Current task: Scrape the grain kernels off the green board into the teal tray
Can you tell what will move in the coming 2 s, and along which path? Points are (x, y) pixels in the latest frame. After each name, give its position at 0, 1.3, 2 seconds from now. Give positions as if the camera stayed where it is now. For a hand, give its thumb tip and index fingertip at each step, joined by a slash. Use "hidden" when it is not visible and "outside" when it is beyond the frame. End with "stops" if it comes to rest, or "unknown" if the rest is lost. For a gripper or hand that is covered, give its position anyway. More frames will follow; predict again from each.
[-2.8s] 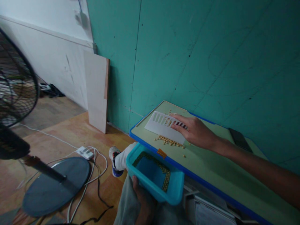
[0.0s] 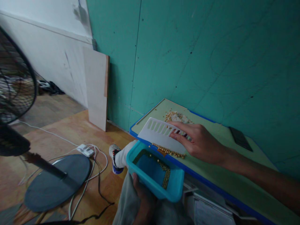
white slotted plastic scraper: (162, 136) (167, 128) (164, 135)
right hand: (172, 133)/(163, 126) (175, 125)/(167, 118) (173, 133)/(165, 127)

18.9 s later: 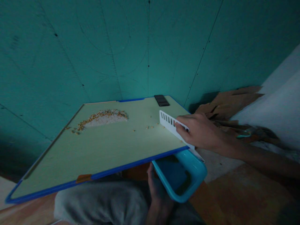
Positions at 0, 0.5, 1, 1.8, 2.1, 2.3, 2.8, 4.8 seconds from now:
white slotted plastic scraper: (174, 128) (162, 108) (147, 120) (103, 166) (80, 187) (70, 196) (24, 169) (107, 136)
teal plastic tray: (179, 173) (155, 179) (140, 185) (120, 185) (114, 188) (109, 190) (109, 195) (153, 166)
left hand: (156, 160)/(167, 157) (138, 169)/(143, 166) (118, 182)/(121, 182) (101, 188)/(107, 178) unknown
right hand: (177, 124)/(179, 130) (165, 104)/(167, 110) (148, 117)/(152, 121) (108, 166)/(112, 174) (88, 189)/(96, 199) (80, 196)/(88, 207) (34, 163)/(45, 161) (121, 134)/(115, 135)

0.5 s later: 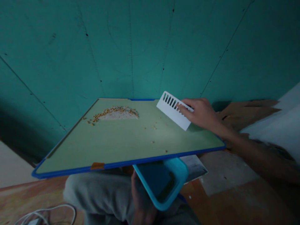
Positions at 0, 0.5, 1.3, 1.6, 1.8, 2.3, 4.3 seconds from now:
white slotted plastic scraper: (174, 111) (158, 120) (120, 156) (101, 171) (93, 177) (52, 148) (122, 130)
teal plastic tray: (161, 179) (146, 183) (126, 179) (120, 181) (116, 182) (116, 187) (158, 166)
left hand: (144, 166)/(150, 165) (124, 176)/(128, 176) (109, 180)/(115, 170) unknown
right hand: (178, 106)/(180, 113) (160, 117)/(163, 122) (125, 156)/(127, 165) (109, 173)/(113, 184) (103, 178)/(106, 190) (61, 144)/(68, 144) (135, 130)/(130, 130)

